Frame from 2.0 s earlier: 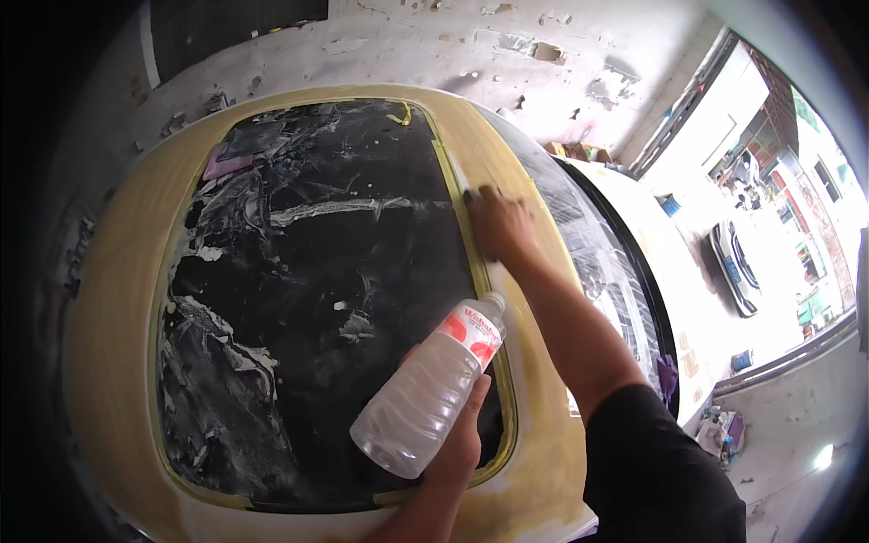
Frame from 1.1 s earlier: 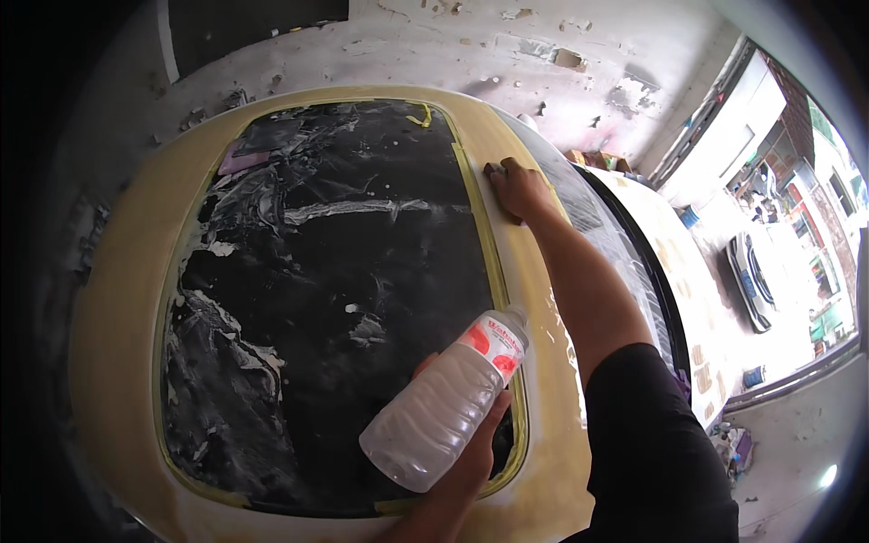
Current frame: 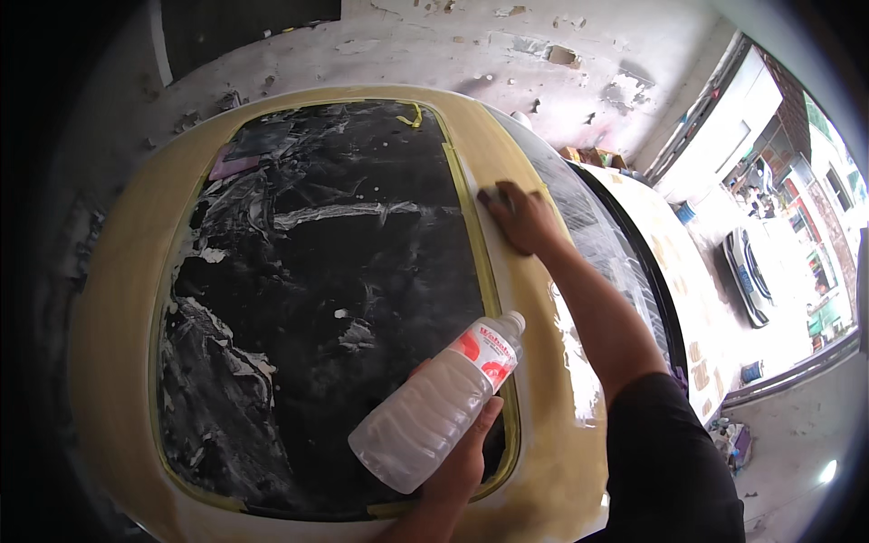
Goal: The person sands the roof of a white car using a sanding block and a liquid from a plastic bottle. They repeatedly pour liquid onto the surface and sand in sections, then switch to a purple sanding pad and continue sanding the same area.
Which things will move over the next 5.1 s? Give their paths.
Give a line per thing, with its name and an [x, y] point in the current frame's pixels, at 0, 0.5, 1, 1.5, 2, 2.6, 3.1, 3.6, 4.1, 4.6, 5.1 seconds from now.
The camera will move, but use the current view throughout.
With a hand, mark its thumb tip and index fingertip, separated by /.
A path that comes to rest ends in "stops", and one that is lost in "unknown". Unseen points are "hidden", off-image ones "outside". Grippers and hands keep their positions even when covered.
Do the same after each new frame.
clear plastic bottle with red label: [434, 405] [440, 406] [426, 400] [421, 390] [434, 387] [440, 380] [447, 378] [452, 378] [452, 373] [455, 375] [462, 377]
sanding block: [494, 204] [528, 278] [537, 304] [526, 248] [547, 315] [564, 356] [582, 446] [596, 466] [598, 440] [594, 387] [583, 402]
left hand: [494, 401]/[454, 371] [500, 402]/[453, 369] [486, 392]/[451, 360] [481, 384]/[437, 347] [488, 387]/[451, 348] [483, 383]/[455, 347] [488, 382]/[459, 347] [487, 382]/[463, 348] stops
right hand: [493, 202]/[503, 186] [523, 293]/[532, 261] [537, 322]/[545, 293] [526, 257]/[538, 242] [546, 330]/[560, 307] [563, 374]/[577, 346] [573, 467]/[592, 441] [583, 477]/[600, 460] [586, 457]/[601, 440] [585, 404]/[592, 391] [572, 423]/[589, 408]

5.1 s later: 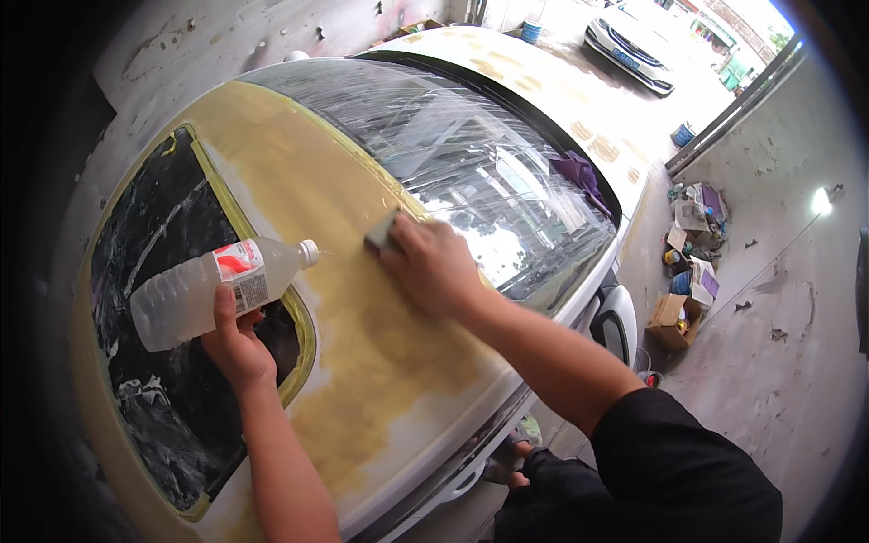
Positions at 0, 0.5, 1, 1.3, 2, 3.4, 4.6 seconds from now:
clear plastic bottle with red label: [220, 292] [219, 291] [220, 289] [218, 290] [217, 288] [212, 297] [215, 311]
sanding block: [386, 236] [371, 250] [370, 249] [364, 270] [369, 211] [424, 248] [324, 185]
left hand: [218, 285]/[222, 270] [213, 287]/[220, 271] [210, 285]/[220, 271] [208, 285]/[221, 270] [211, 284]/[223, 274] [216, 287]/[212, 277] [241, 289]/[217, 280]
right hand: [389, 262]/[399, 237] [372, 275]/[384, 250] [376, 278]/[385, 251] [372, 298]/[383, 272] [369, 228]/[386, 211] [426, 272]/[435, 244] [326, 197]/[334, 182]

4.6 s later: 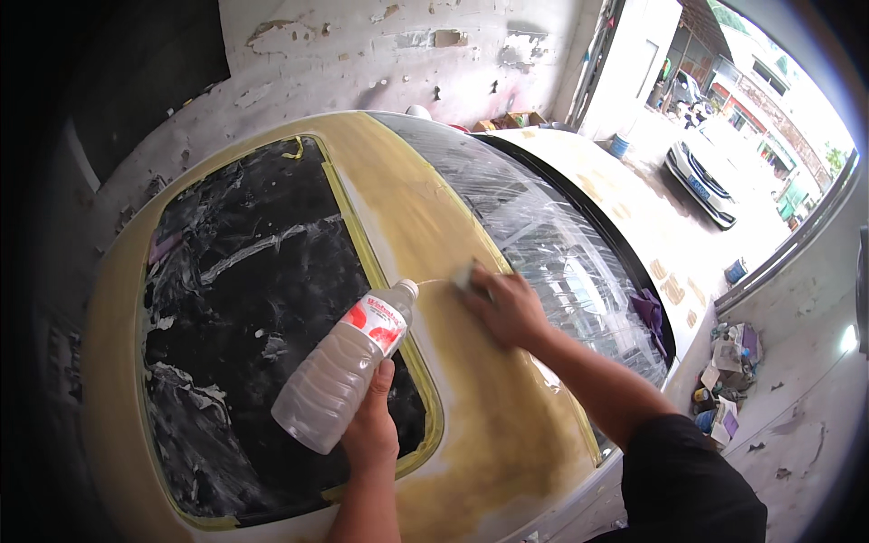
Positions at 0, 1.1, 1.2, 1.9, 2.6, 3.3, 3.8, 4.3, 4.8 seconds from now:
clear plastic bottle with red label: [342, 369] [344, 377] [344, 377] [348, 383] [355, 387] [356, 382] [358, 385] [356, 385] [345, 378]
sanding block: [468, 281] [404, 180] [404, 181] [400, 184] [394, 185] [419, 225] [411, 219] [408, 199] [429, 206]
left hand: [386, 364]/[349, 338] [389, 367]/[356, 350] [389, 367]/[357, 350] [392, 372]/[346, 355] [403, 380]/[352, 360] [400, 371]/[342, 349] [403, 376]/[345, 356] [399, 375]/[343, 354] [386, 364]/[354, 347]
right hand: [469, 295]/[476, 281] [399, 182]/[411, 178] [401, 188]/[414, 183] [399, 189]/[412, 184] [394, 189]/[410, 179] [409, 221]/[427, 203] [410, 224]/[421, 200] [407, 202]/[428, 185] [425, 211]/[445, 196]

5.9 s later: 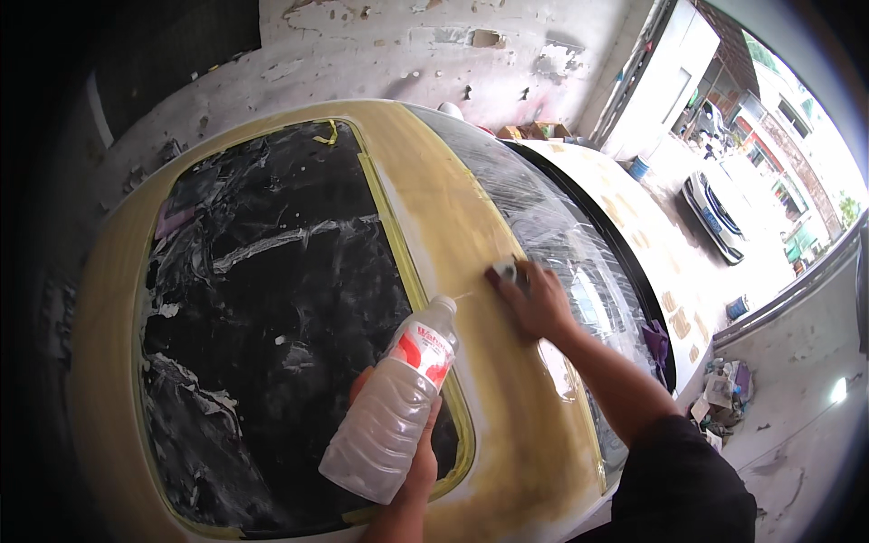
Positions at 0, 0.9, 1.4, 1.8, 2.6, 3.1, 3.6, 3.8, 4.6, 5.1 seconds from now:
sanding block: [505, 276] [471, 191] [464, 182] [462, 193] [460, 210] [462, 204] [456, 188] [467, 214] [451, 208] [441, 215]
left hand: [436, 401]/[375, 372] [442, 409]/[381, 379] [438, 411]/[387, 384] [443, 413]/[389, 386] [444, 406]/[392, 379] [436, 406]/[381, 376] [428, 407]/[384, 379] [428, 408]/[386, 381] [426, 410]/[399, 388] [443, 405]/[381, 376]
right hand: [500, 280]/[520, 261] [462, 188]/[484, 185] [454, 177]/[477, 170] [455, 191]/[475, 180] [453, 204]/[474, 190] [454, 201]/[476, 191] [448, 186]/[471, 179] [462, 210]/[480, 195] [446, 204]/[461, 189] [432, 210]/[451, 192]

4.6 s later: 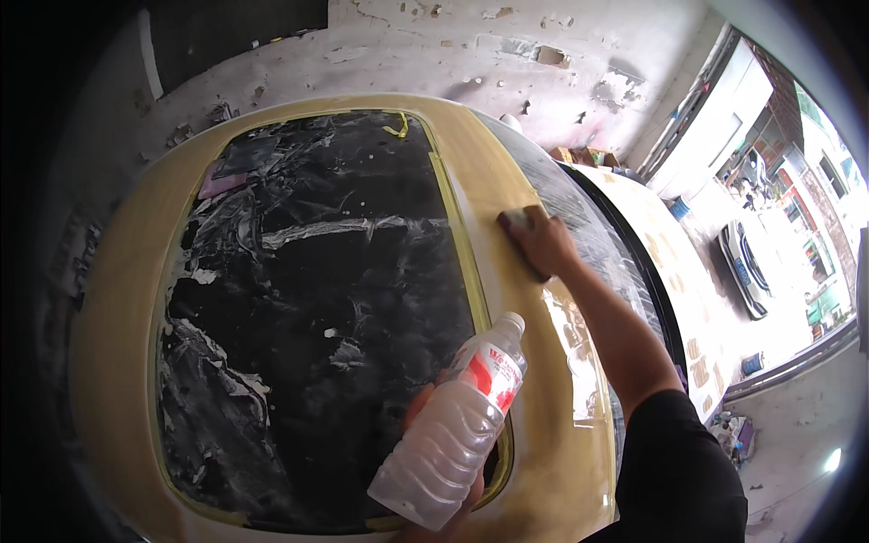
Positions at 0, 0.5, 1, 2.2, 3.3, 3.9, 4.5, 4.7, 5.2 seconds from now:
clear plastic bottle with red label: [448, 424] [446, 424] [452, 425] [464, 428] [466, 430] [468, 430] [464, 432] stops
sanding block: [515, 225] [505, 230] [503, 226] [485, 204] [499, 189] [508, 191] [527, 213] [543, 264] [544, 265]
left hand: [474, 427]/[449, 401] [492, 425]/[436, 387] [498, 425]/[443, 388] [437, 394]/[461, 386] [434, 385]/[466, 372] [431, 382]/[468, 383] [487, 427]/[462, 393] [492, 434]/[461, 398] [488, 432]/[450, 396]
right hand: [512, 220]/[526, 207] [499, 224]/[517, 209] [499, 220]/[514, 203] [481, 204]/[498, 189] [492, 185]/[511, 183] [499, 187]/[516, 180] [524, 214]/[542, 205] [539, 260]/[554, 241] [540, 265]/[556, 245]

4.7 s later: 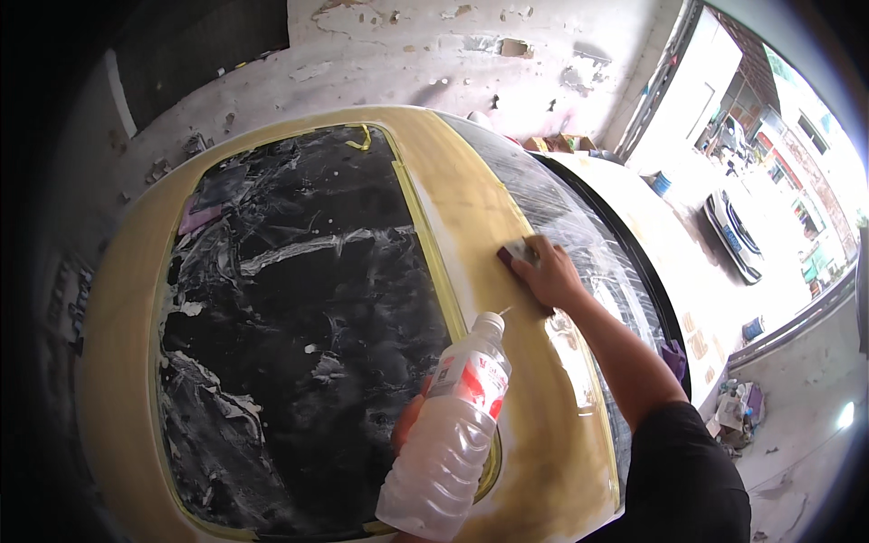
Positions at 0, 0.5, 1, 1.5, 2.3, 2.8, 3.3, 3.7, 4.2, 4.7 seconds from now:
clear plastic bottle with red label: [445, 430] [442, 432] hidden hidden [437, 431] [445, 430] [444, 431] [445, 428] [434, 424] [418, 421]
sanding block: [517, 257] [518, 257] [518, 240] [511, 234] [477, 189] [485, 188] [510, 221] [547, 320] [545, 293] [528, 258]
right hand: [511, 253]/[526, 233] [513, 258]/[528, 237] [509, 235]/[527, 222] [504, 231]/[517, 216] [470, 186]/[490, 173] [477, 185]/[497, 178] [504, 221]/[524, 219] [540, 320]/[559, 298] [538, 299]/[557, 286] [526, 266]/[546, 260]

